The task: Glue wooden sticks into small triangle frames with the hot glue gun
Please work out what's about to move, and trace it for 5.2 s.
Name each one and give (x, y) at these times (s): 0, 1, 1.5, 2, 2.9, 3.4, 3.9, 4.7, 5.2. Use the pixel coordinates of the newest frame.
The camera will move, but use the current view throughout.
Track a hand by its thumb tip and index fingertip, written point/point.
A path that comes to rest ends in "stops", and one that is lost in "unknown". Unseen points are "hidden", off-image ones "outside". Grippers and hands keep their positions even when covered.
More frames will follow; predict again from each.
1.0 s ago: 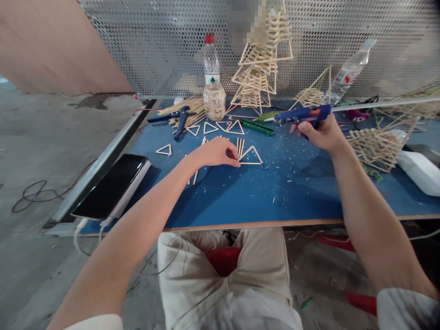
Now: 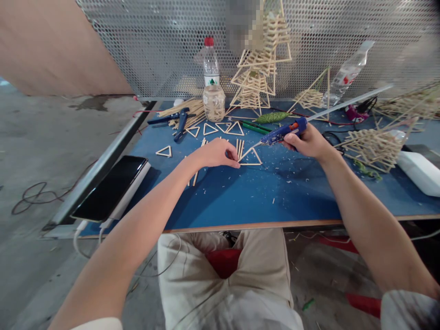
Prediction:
blue hot glue gun: (286, 132) (287, 132) hidden hidden (275, 147) stops
left hand: (240, 167)/(235, 165) (240, 167)/(235, 165) (241, 168)/(235, 165) (240, 167)/(235, 165) (241, 167)/(236, 165) (250, 156)/(245, 155) (255, 155)/(247, 159) (259, 153)/(251, 155) (256, 149)/(251, 152)

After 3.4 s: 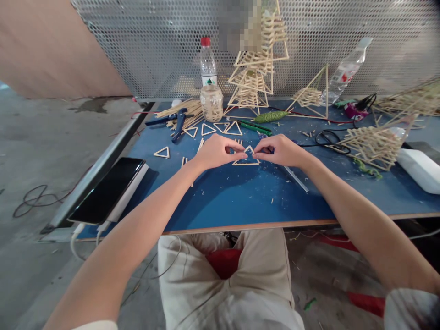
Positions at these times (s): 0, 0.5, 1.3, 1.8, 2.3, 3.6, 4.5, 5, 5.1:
V-shaped pair of wooden sticks: (249, 151) (249, 151) (250, 152) (249, 149) (248, 148) (247, 150) (248, 142) stops
left hand: (248, 156)/(244, 154) (253, 155)/(246, 159) (258, 153)/(249, 155) (254, 149)/(249, 151) (253, 146)/(248, 149) (254, 151)/(252, 151) (254, 142)/(249, 143) stops
right hand: (253, 157)/(254, 159) (253, 157)/(255, 160) (255, 157)/(255, 159) (298, 135)/(292, 132) (304, 134)/(306, 133) (260, 144)/(261, 143) (252, 136)/(256, 142) stops

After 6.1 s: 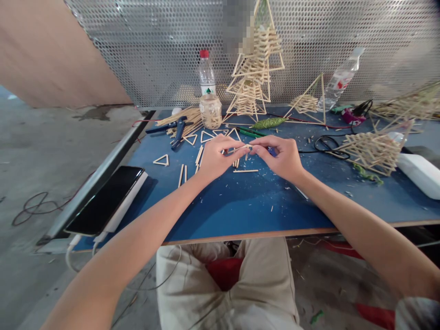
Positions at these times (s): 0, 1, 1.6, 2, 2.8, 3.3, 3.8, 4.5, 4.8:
left hand: (252, 150)/(248, 150) (252, 150)/(247, 150) (250, 147)/(245, 149) (248, 145)/(245, 146) (234, 168)/(232, 167) (231, 172)/(232, 172) (234, 173)/(233, 173) stops
right hand: (253, 147)/(249, 147) (254, 146)/(251, 151) (254, 148)/(250, 143) (249, 154)/(248, 152) (250, 162)/(251, 162) (249, 166)/(251, 165) (251, 166)/(253, 166) (254, 168)/(257, 170) (255, 169)/(257, 171)

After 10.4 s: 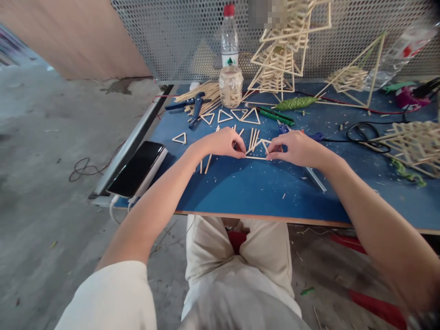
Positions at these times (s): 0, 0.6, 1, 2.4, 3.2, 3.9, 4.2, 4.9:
V-shaped pair of wooden sticks: (261, 145) (254, 145) (254, 146) (256, 148) (257, 136) (259, 146) stops
left hand: (244, 157)/(243, 157) (240, 160)/(239, 159) (243, 160)/(241, 156) (265, 148)/(257, 147) (261, 133)/(259, 131) (266, 141)/(263, 138) (264, 142)/(262, 136) (263, 144)/(267, 127)
right hand: (267, 156)/(268, 158) (258, 159)/(262, 158) (261, 158)/(262, 159) (259, 145)/(261, 149) (303, 103)/(301, 105) (259, 147)/(260, 149) stops

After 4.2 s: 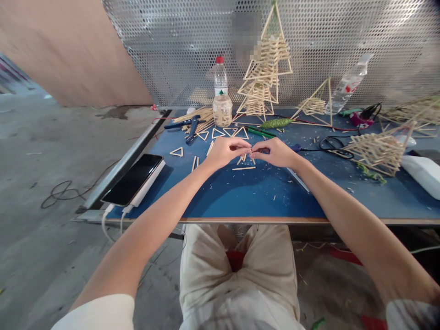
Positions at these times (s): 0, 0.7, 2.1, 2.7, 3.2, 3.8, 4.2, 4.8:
left hand: (253, 150)/(251, 147) (252, 152)/(254, 140) (256, 147)/(250, 150) (255, 146)/(251, 149) (255, 147)/(251, 149) (256, 150)/(249, 154) (257, 154)/(249, 157) (255, 156)/(248, 157)

